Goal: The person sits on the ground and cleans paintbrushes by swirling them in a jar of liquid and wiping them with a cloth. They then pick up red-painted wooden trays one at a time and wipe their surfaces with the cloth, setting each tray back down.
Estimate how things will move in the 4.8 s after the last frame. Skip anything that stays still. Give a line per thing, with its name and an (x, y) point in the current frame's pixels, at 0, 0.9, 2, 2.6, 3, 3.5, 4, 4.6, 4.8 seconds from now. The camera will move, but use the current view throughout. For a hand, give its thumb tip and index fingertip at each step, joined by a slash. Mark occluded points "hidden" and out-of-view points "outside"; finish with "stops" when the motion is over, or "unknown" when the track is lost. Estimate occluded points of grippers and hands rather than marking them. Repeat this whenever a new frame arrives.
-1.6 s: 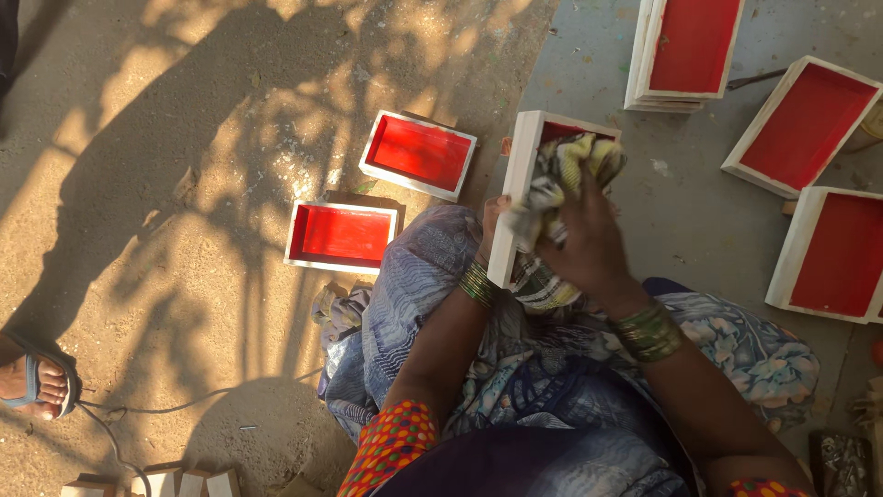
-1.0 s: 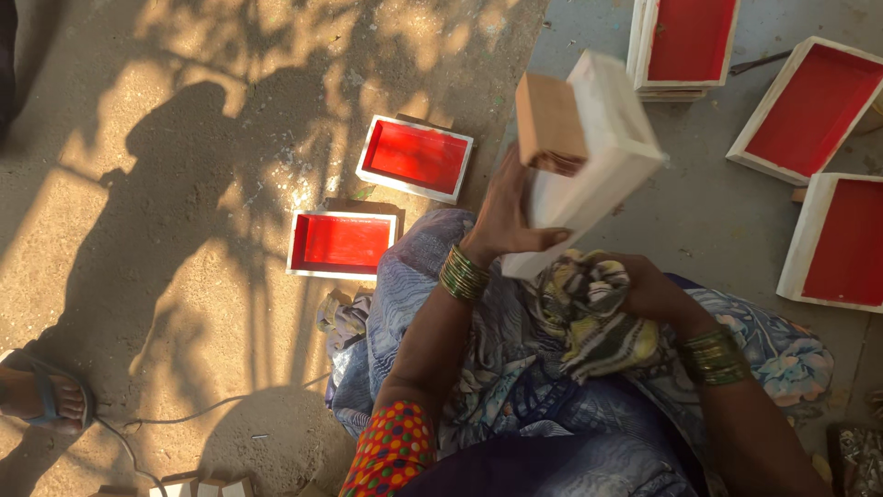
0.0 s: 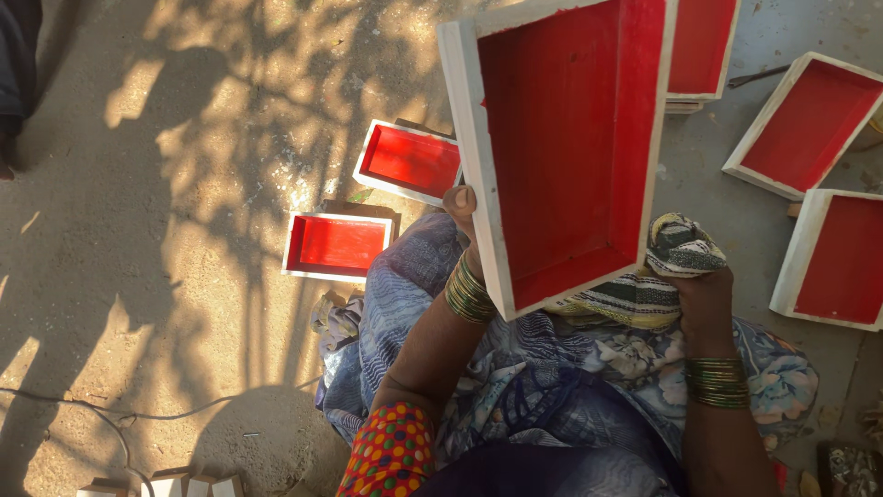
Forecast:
white wooden tray with red interior: (559, 145) (621, 174) (591, 158) (675, 201) (590, 160) (615, 153) (634, 151) (588, 166) (585, 189)
green, yellow and white striped cloth: (655, 276) (589, 323) (729, 288) (581, 341) (641, 361) (583, 383) (604, 352) (682, 254) (565, 280)
left hand: (500, 209)/(568, 160) (553, 265)/(571, 141) (504, 217)/(571, 168) (571, 300)/(605, 165) (494, 239)/(550, 172) (525, 255)/(565, 133) (564, 250)/(601, 115) (536, 210)/(567, 152) (518, 216)/(571, 212)
right hand: (656, 266)/(669, 242) (612, 300)/(610, 263) (778, 287)/(766, 268) (593, 307)/(592, 277) (653, 345)/(607, 290) (564, 349)/(546, 263) (572, 313)/(586, 234) (667, 270)/(674, 238) (556, 279)/(577, 249)

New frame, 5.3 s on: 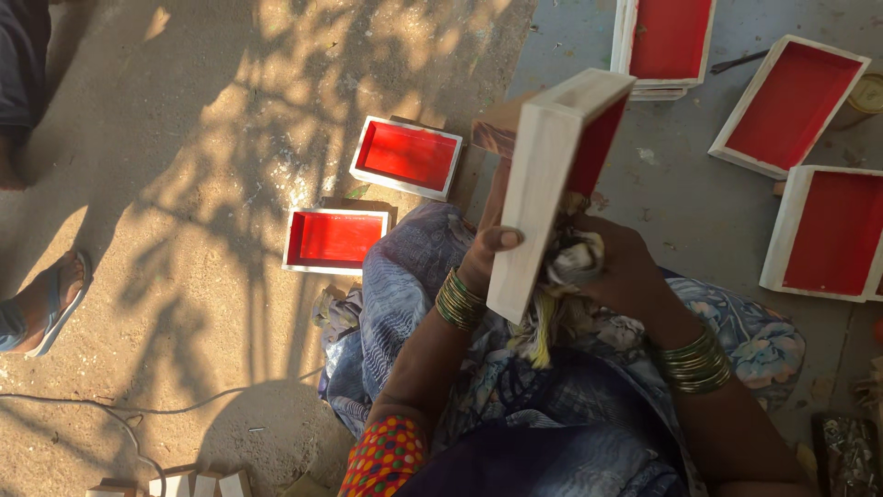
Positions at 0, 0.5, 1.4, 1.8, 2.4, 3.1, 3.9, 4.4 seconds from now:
white wooden tray with red interior: (555, 186) (563, 139) (527, 157) (481, 83) (457, 104) (368, 197) stops
white wooden tray with red interior: (668, 36) (668, 36) (668, 36) (668, 36) (668, 36) (668, 36) (668, 36) (668, 15)
green, yellow and white striped cloth: (566, 276) (734, 295) (683, 300) hidden hidden hidden hidden hidden
left hand: (515, 238)/(535, 152) (470, 172)/(521, 134) (514, 165)/(499, 150) (475, 102)/(454, 106) (436, 123)/(437, 122) (344, 194)/(347, 174) (598, 116)/(583, 88) (599, 87)/(587, 80)
right hand: (563, 274)/(564, 235) (743, 274)/(737, 252) (703, 277)/(708, 260) unknown

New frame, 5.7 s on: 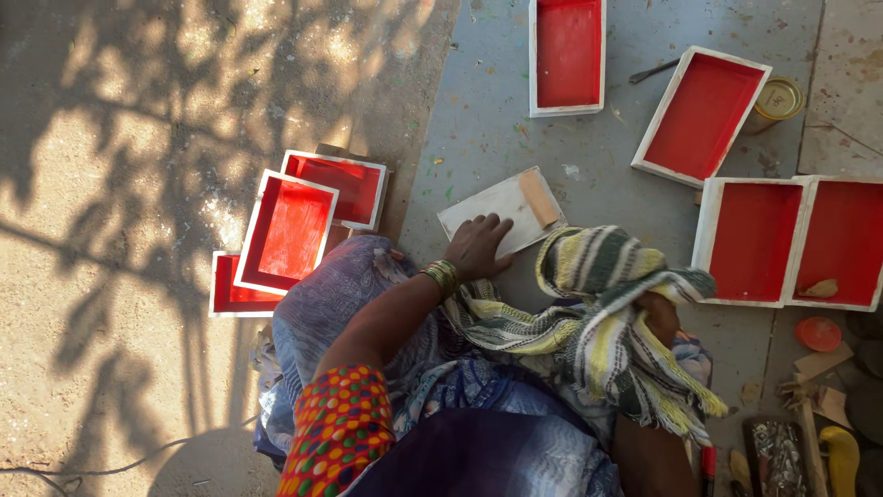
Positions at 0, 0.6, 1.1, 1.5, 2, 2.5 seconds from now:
white wooden tray with red interior: (501, 215) (521, 190) (484, 246) (464, 278) (445, 246) (445, 205)
green, yellow and white striped cloth: hidden hidden (577, 305) (542, 336) (553, 315) (429, 258)
left hand: (510, 253)/(505, 223) (510, 187)/(506, 176) (440, 211)/(463, 201) (422, 189)/(485, 202) (422, 238)/(467, 219) (422, 201)/(471, 193)

